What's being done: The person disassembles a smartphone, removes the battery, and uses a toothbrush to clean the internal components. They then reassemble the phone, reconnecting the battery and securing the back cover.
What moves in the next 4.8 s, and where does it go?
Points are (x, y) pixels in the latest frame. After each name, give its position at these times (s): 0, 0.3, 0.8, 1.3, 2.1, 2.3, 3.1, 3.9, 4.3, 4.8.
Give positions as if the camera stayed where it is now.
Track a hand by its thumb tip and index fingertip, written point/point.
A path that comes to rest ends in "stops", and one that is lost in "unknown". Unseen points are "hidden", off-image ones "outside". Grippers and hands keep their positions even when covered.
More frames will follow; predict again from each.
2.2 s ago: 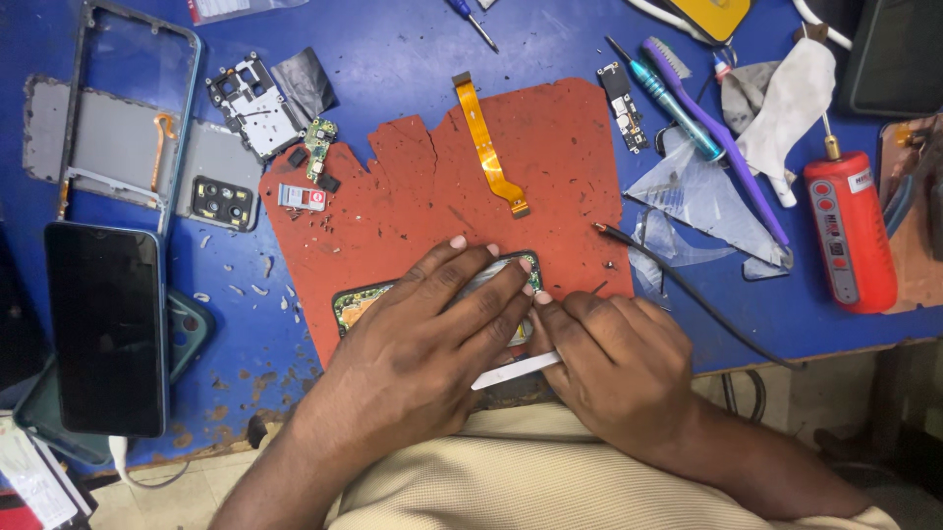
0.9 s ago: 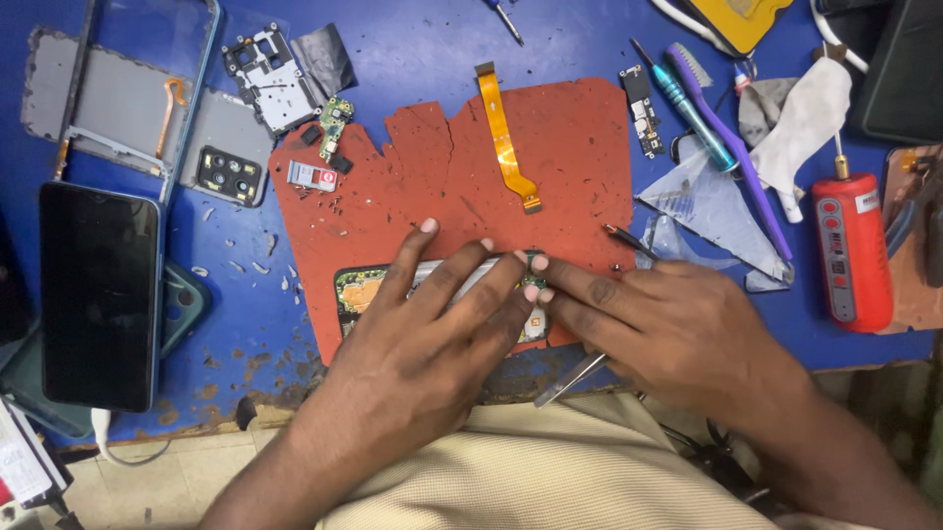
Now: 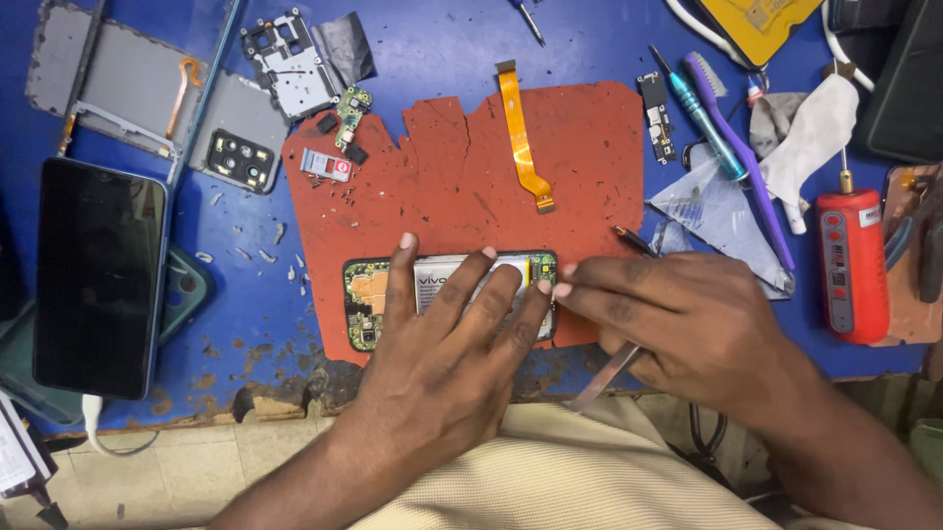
metal tweezers: (629, 353) (605, 341) (609, 343) (611, 343) (610, 341) (612, 341) (608, 335) (599, 331) (593, 332) (735, 215)
left hand: (501, 358)/(536, 286) (507, 359)/(535, 292) (507, 356)/(532, 284) (507, 355)/(536, 292) (505, 356)/(531, 304) (509, 354)/(532, 302) (506, 352)/(531, 298) (495, 356)/(529, 302) (496, 354)/(527, 300) (509, 344)/(531, 269)
right hand: (589, 329)/(565, 285) (569, 323)/(549, 279) (581, 315)/(555, 281) (584, 314)/(553, 280) (587, 314)/(555, 277) (587, 315)/(551, 277) (594, 318)/(551, 274) (576, 304)/(547, 272) (577, 311)/(550, 271) (723, 241)/(735, 179)

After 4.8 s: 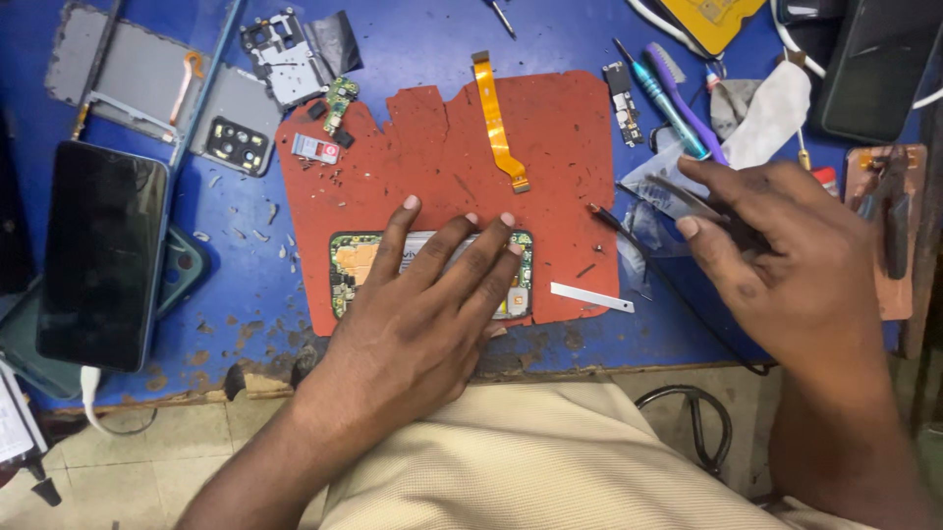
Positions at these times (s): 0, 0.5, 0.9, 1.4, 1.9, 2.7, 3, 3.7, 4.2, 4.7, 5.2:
opened smartphone with exposed battery: (432, 277) (440, 273) (441, 279) (464, 284) (461, 286) (463, 300) (464, 301) (465, 269) (481, 242) (476, 245) (470, 239)
metal tweezers: (707, 208) (694, 189) (694, 189) (694, 189) (694, 189) (694, 189) (694, 189) (694, 189) (694, 189) (694, 189) hidden
black charging cable: (678, 291) (621, 216) (595, 276) (575, 286) (571, 283) hidden hidden hidden hidden hidden hidden
left hand: (491, 323)/(510, 247) (505, 327)/(518, 244) (515, 330)/(517, 250) (529, 345)/(544, 255) (527, 343)/(541, 257) (530, 355)/(551, 254) (532, 359)/(558, 241) (428, 350)/(395, 185) (416, 282)/(400, 179) (399, 259)/(393, 184) (404, 264)/(401, 174)
right hand: (688, 220)/(693, 160) (631, 233)/(641, 193) (611, 290)/(615, 277) (601, 304)/(596, 282) (590, 298)/(590, 283) (568, 317)/(571, 293) (558, 303)/(555, 277) (556, 292)/(525, 236) (562, 272)/(529, 215) (561, 274)/(520, 201) (563, 255)/(531, 181)

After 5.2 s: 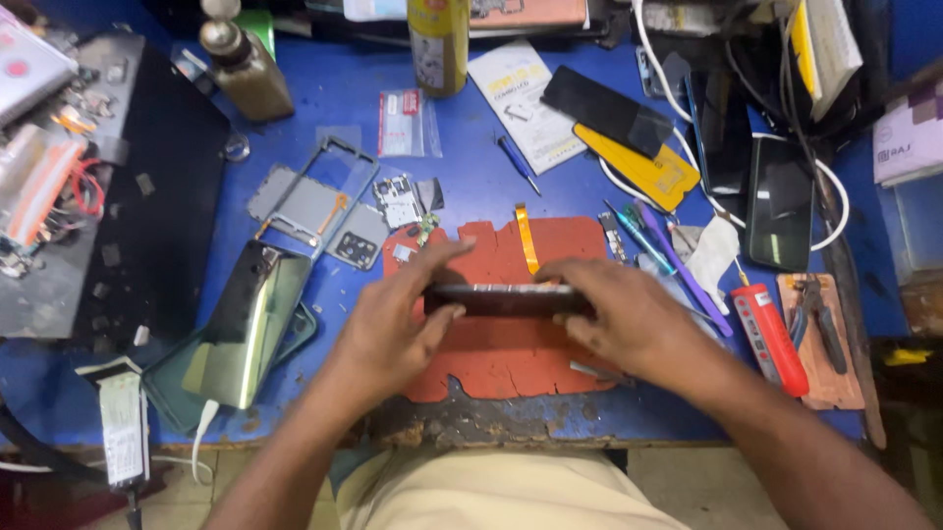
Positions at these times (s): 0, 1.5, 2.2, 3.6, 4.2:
opened smartphone with exposed battery: (504, 300) (542, 235) (551, 213) (557, 201) (561, 203)
left hand: (460, 312)/(469, 240) (479, 239)/(485, 192) (478, 218)/(487, 149) (487, 214)/(498, 190) (472, 203)/(489, 180)
right hand: (570, 325)/(543, 271) (581, 278)/(584, 241) (592, 265)/(589, 225) (597, 265)/(596, 211) (598, 263)/(596, 217)

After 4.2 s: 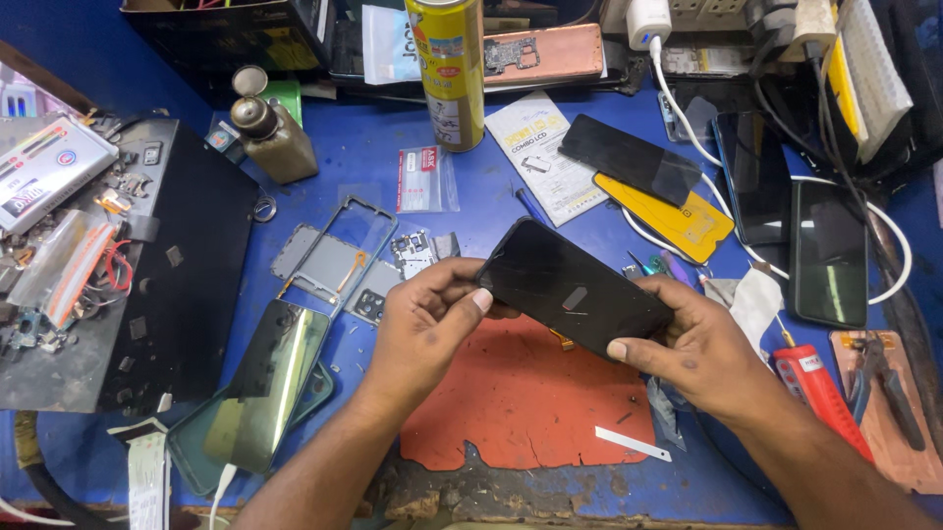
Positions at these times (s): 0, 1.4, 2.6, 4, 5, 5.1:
opened smartphone with exposed battery: (572, 291) (565, 328) (565, 349) (550, 338) stops
left hand: (482, 297)/(498, 275) (482, 327)/(479, 306) (536, 396)/(506, 326) (522, 343)/(494, 310) (515, 341)/(500, 309) (513, 342)/(501, 310)
right hand: (619, 350)/(613, 302) (622, 363)/(616, 321) (634, 365)/(630, 345) (602, 373)/(601, 342) stops

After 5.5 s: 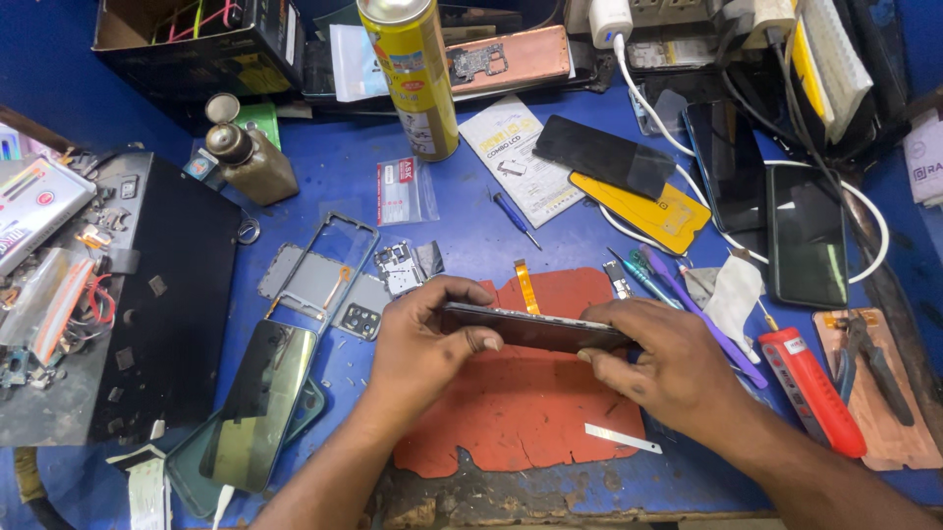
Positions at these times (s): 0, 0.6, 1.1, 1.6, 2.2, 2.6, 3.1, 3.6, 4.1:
opened smartphone with exposed battery: (533, 328) (549, 314) (550, 306) (551, 304) (552, 302) (551, 302) (547, 306) stops
left hand: (500, 336)/(487, 299) (487, 318)/(481, 301) (480, 306)/(478, 297) (474, 304)/(475, 291) (471, 305)/(472, 287) (471, 307)/(472, 286) (475, 310)/(472, 290) stops

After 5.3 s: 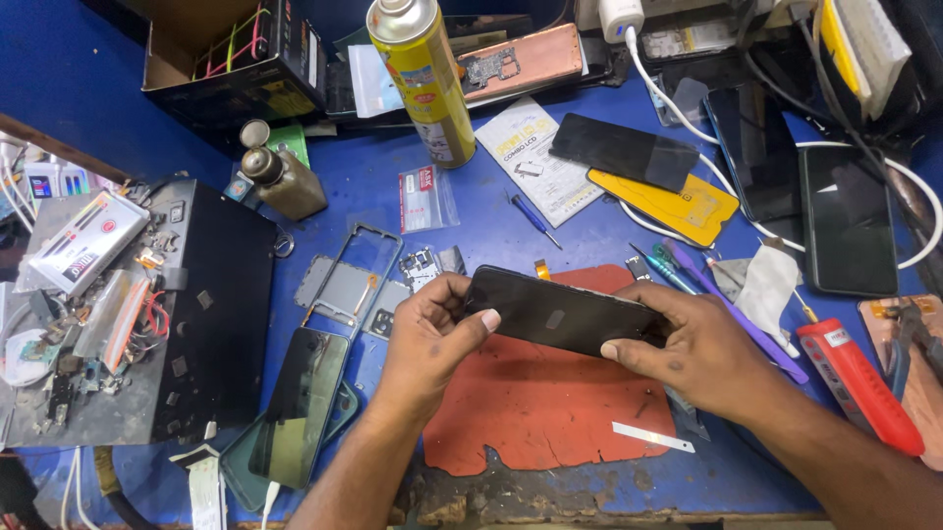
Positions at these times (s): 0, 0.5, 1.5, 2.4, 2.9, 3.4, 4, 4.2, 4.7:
opened smartphone with exposed battery: (560, 314) (561, 317) (549, 323) (500, 429) stops
left hand: (492, 318)/(487, 304) (493, 320)/(489, 305) (484, 338)/(467, 328) (448, 469)/(454, 422) (458, 479)/(458, 424) (527, 470)/(527, 413) stops
right hand: (610, 353)/(603, 319) (610, 355)/(605, 322) (612, 365)/(606, 321) (562, 451)/(542, 420) (565, 469)/(552, 430) (579, 449)/(570, 404) (560, 489)/(567, 400) (561, 492)/(566, 399) unknown

